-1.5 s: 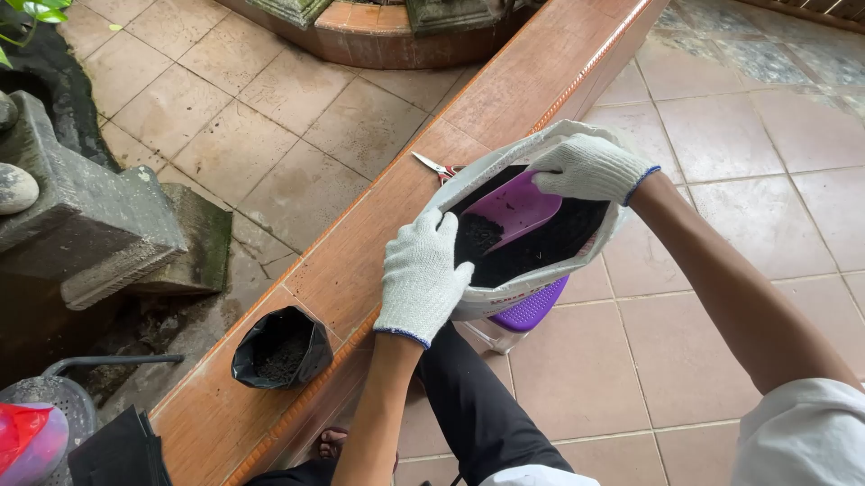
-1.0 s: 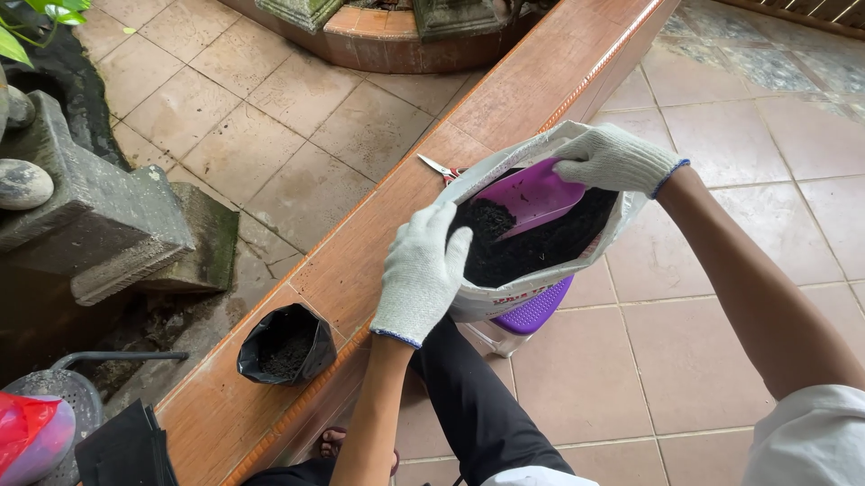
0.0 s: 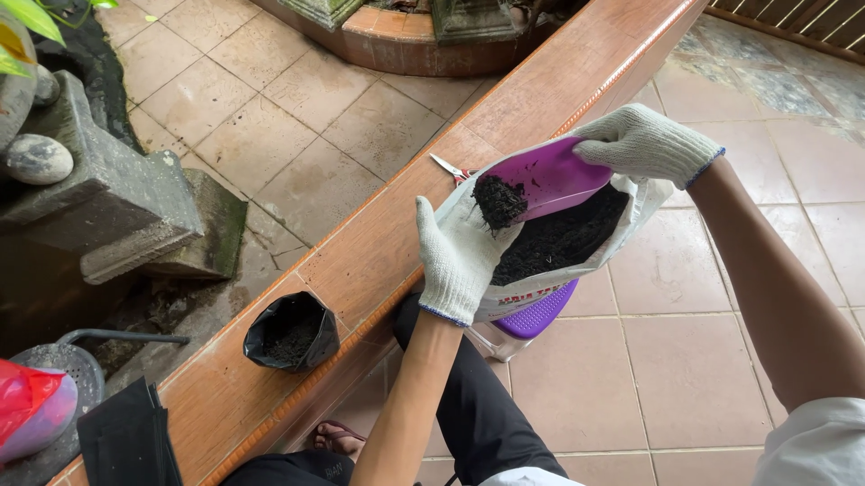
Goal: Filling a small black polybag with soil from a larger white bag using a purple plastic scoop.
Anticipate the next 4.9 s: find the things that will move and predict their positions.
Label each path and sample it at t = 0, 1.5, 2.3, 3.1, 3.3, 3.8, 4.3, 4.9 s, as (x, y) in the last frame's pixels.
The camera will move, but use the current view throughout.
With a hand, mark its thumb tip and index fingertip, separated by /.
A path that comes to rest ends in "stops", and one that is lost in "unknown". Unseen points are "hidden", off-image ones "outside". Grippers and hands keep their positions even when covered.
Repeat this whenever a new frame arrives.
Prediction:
purple plastic scoop: (543, 180) (303, 279) (310, 287) (299, 302) (294, 308) (289, 304) (297, 301) (313, 273)
left hand: (413, 180)/(482, 168) (169, 352)/(234, 305) (161, 367)/(214, 318) (167, 361)/(219, 315) (167, 365)/(216, 319) (166, 362)/(211, 319) (168, 363)/(214, 320) (185, 348)/(232, 300)
right hand: (587, 156)/(571, 144) (309, 249)/(306, 240) (313, 260)/(315, 252) (295, 277)/(320, 270) (289, 288)/(314, 282) (291, 286)/(313, 280) (298, 275)/(318, 272) (327, 237)/(328, 239)

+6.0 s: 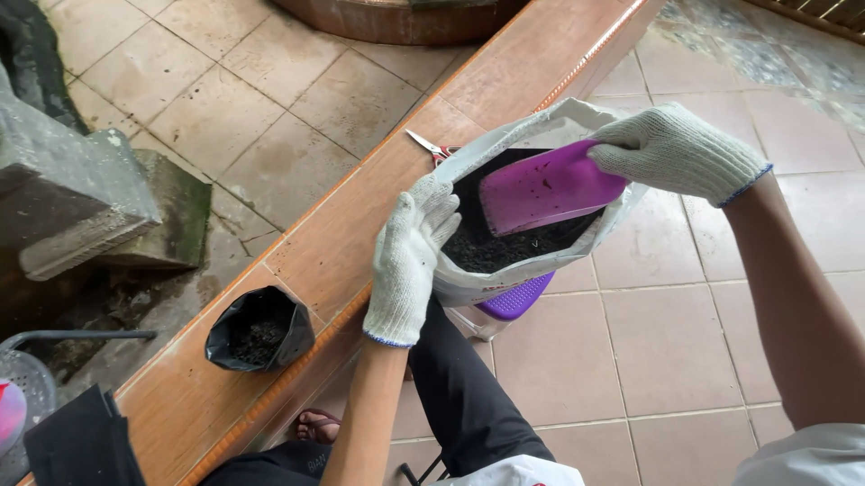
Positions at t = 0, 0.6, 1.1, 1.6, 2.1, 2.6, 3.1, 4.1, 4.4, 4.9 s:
purple plastic scoop: (547, 188) (561, 189) (559, 195) (530, 162) (516, 181) (498, 174) (477, 188) (537, 188) (530, 191) (521, 197)
left hand: (381, 196)/(430, 173) (431, 204)/(432, 176) (441, 210)/(447, 196) (454, 216)/(438, 195) (442, 202)/(433, 183) (439, 199)/(431, 182) (436, 204)/(428, 186) (441, 202)/(433, 184) (446, 203)/(439, 185) unknown
right hand: (600, 153)/(590, 168) (601, 148)/(628, 162) (574, 193)/(611, 186) (565, 171)/(544, 153) (539, 191)/(536, 189) (470, 177)/(487, 191) (498, 209)/(484, 196) (550, 161)/(530, 148) (542, 168)/(524, 157) (531, 165)/(525, 168)

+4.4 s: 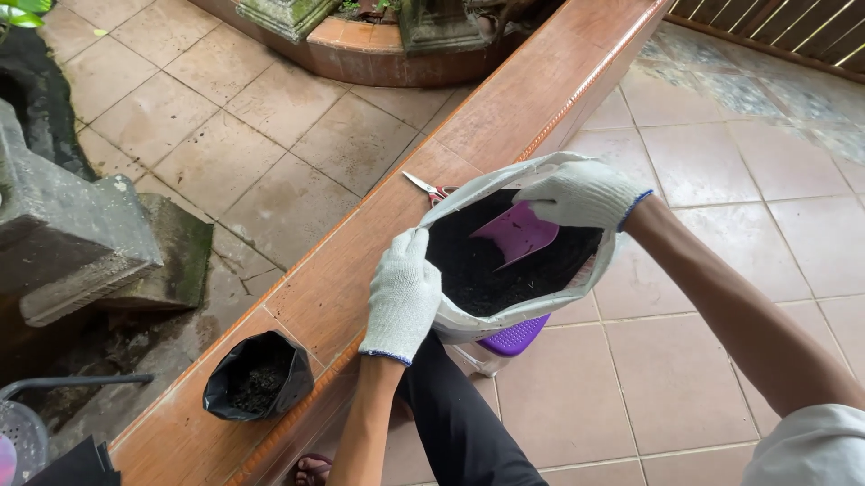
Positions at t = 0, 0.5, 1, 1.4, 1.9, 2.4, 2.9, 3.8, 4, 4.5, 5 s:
purple plastic scoop: (520, 231) (512, 237) (519, 226) (533, 207) (529, 202) (400, 236) (269, 304) (273, 334) (271, 336) (248, 374) (234, 383)
right hand: (531, 209)/(513, 199) (520, 207)/(515, 209) (534, 197)/(510, 182) (558, 181)/(539, 164) (556, 175)/(538, 174) (411, 204)/(399, 206) (271, 272)/(262, 265) (270, 304)/(259, 295) (268, 306)/(257, 300) (242, 356)/(254, 347) (229, 382)/(258, 348)

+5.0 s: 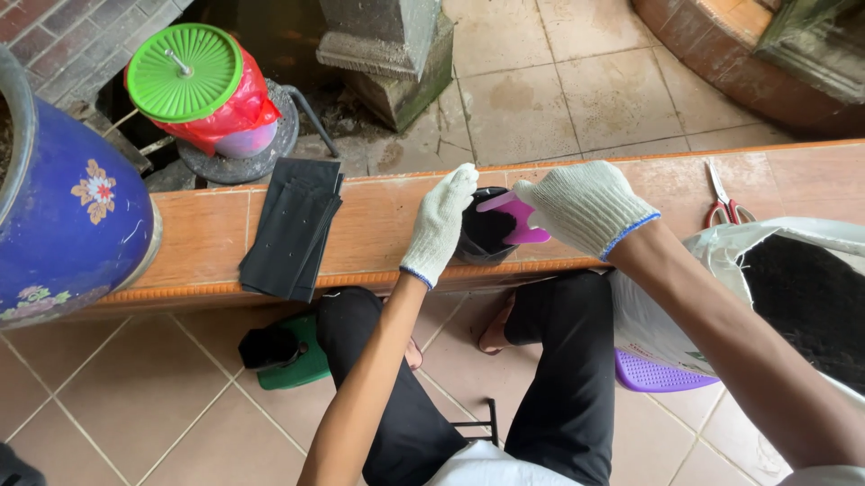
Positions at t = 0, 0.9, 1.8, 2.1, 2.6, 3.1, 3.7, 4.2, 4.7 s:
left hand: (470, 174)/(471, 162) (470, 178)/(472, 170) (466, 205)/(460, 194) (456, 212)/(457, 204) (461, 217)/(452, 211) (453, 225)/(451, 210) (450, 224)/(449, 205) (449, 224)/(446, 204) (450, 224)/(453, 209)
right hand: (521, 213)/(556, 207) (523, 210)/(556, 204) (518, 217)/(542, 212) (526, 208)/(534, 205) (525, 209)/(530, 208) (534, 213)/(528, 202) (535, 202)/(527, 183) (531, 206)/(521, 195) (534, 201)/(522, 188)

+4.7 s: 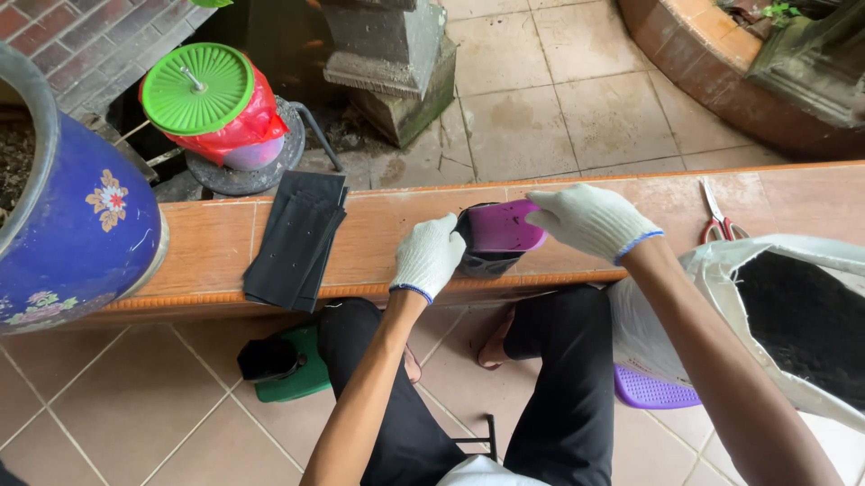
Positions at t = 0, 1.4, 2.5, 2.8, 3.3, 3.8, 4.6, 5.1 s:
purple plastic scoop: (507, 225) (503, 214) (495, 219) (485, 218) (486, 219) (497, 213) (486, 228) (493, 222)
left hand: (452, 236)/(455, 221) (464, 212)/(468, 224) (464, 215)/(466, 229) (461, 215)/(466, 227) (461, 214)/(465, 228) (460, 214)/(462, 228) (460, 214)/(464, 225) (468, 204)/(473, 215)
right hand: (534, 214)/(522, 202) (551, 163)/(555, 169) (509, 188)/(539, 221) (503, 189)/(533, 221) (505, 193)/(536, 226) (518, 173)/(548, 216) (499, 188)/(528, 229) (511, 183)/(538, 226)

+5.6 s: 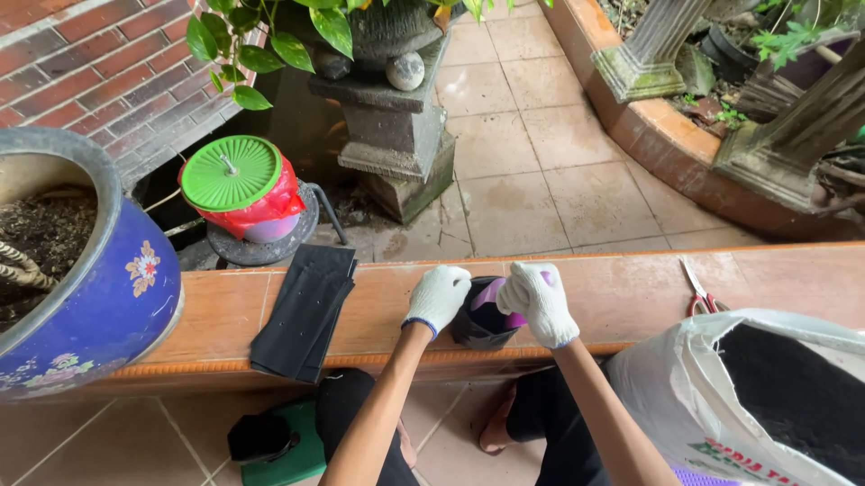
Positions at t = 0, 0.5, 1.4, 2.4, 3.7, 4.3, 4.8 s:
purple plastic scoop: (499, 298) (506, 292) (499, 289) (497, 295) (481, 298) stops
left hand: (466, 281)/(470, 289) (465, 289)/(472, 286) (469, 287)/(469, 279) (462, 284)/(468, 291) (452, 294)/(451, 298) (448, 286)/(453, 295) (443, 287)/(447, 298)
right hand: (505, 263)/(529, 299) (519, 259)/(544, 300) (503, 266)/(530, 299) (518, 277)/(543, 311) (491, 257)/(519, 297) (492, 261)/(513, 301) (492, 266)/(515, 302)

